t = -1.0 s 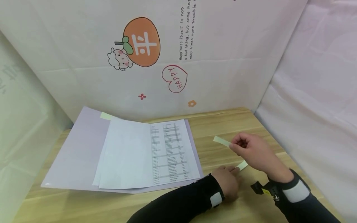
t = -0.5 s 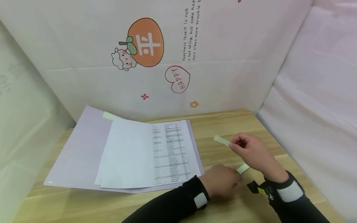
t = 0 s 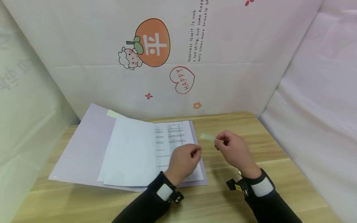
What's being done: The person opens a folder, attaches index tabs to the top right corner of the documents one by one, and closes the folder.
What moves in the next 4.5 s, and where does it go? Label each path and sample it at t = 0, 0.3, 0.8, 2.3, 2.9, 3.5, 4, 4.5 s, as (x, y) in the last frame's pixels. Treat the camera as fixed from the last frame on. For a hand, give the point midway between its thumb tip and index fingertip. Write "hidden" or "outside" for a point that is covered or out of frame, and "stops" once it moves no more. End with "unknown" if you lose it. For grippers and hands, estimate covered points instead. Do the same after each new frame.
pale green index tab: (208, 138) (193, 140) (185, 145) (185, 118) (186, 122) stops
left hand: (205, 151) (186, 143) (181, 144) (181, 119) (184, 124) (183, 127) (185, 123) (185, 124)
right hand: (219, 141) (204, 143) (196, 148) (192, 120) (193, 122) stops

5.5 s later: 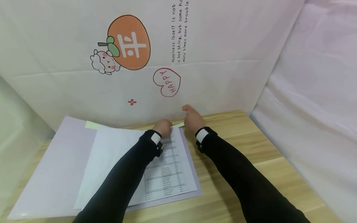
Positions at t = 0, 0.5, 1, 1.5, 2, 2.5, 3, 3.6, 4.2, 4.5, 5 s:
printed document page: (168, 164) (168, 164) (168, 164) (168, 164) (168, 164) (168, 164) (168, 164) (168, 164) (168, 164) (168, 164) (156, 164)
left hand: (174, 129) (176, 133) (176, 135) (177, 138) (177, 141) (176, 139) (174, 174) stops
right hand: (190, 116) (183, 128) (201, 125) (222, 125) (190, 156) (188, 162) (188, 163) (191, 161) (190, 162) (189, 158) (189, 155)

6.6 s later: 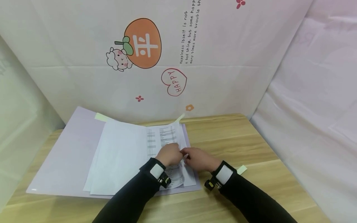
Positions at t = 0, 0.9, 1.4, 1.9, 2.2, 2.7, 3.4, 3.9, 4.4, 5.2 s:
pale green index tab: (180, 118) (151, 114) (134, 121) (111, 123) (105, 119) hidden hidden hidden hidden hidden
printed document page: (165, 141) (159, 149) (146, 151) (129, 154) (123, 157) stops
left hand: (183, 154) (171, 171) (152, 171) (131, 172) (119, 171) (110, 178) (156, 202) (156, 203) (155, 205) (155, 210)
right hand: (186, 158) (182, 168) (183, 168) (182, 167) (182, 168) (182, 167) (183, 168) (148, 174) (146, 141) (149, 162)

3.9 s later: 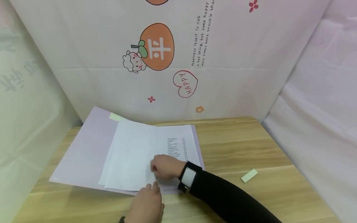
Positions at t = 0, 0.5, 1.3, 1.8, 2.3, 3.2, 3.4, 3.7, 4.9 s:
pad of pale green index tabs: (249, 176) (249, 176) (249, 176) (249, 176) (249, 176) (249, 176) (249, 176) (249, 176) (239, 166)
left hand: (165, 200) (163, 202) (164, 207) stops
right hand: (158, 172) (157, 141) (158, 160) (156, 175) (159, 138) (172, 187) (186, 190) (211, 191) (247, 170)

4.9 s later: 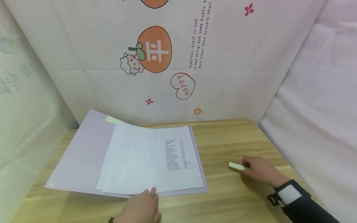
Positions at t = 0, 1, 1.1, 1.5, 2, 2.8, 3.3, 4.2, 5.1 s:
pad of pale green index tabs: (238, 167) (181, 163) (179, 164) (176, 162) (176, 161) (172, 161) (171, 161) (144, 146) (229, 212)
pale green index tab: hidden hidden hidden hidden hidden (173, 162) (172, 162) (181, 155) (224, 148)
left hand: (162, 208) (180, 162) (180, 161) (179, 162) (178, 162) (177, 163) (176, 163) (145, 144) outside
right hand: (246, 170) (190, 168) (187, 168) (182, 165) (183, 164) (182, 165) (182, 165) (192, 160) (235, 154)

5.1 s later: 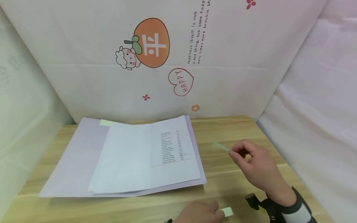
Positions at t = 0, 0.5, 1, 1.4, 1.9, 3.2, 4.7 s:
pad of pale green index tabs: (226, 212) (211, 199) (217, 198) (235, 190) (243, 182) (239, 183) hidden
pale green index tab: (222, 147) (226, 150) (227, 151) (226, 151) (231, 148) (213, 124) (173, 141)
left hand: outside (211, 222) outside (235, 211) (237, 200) (225, 155) (171, 146)
right hand: (234, 154) (239, 157) (239, 157) (238, 157) (242, 155) (222, 127) (183, 144)

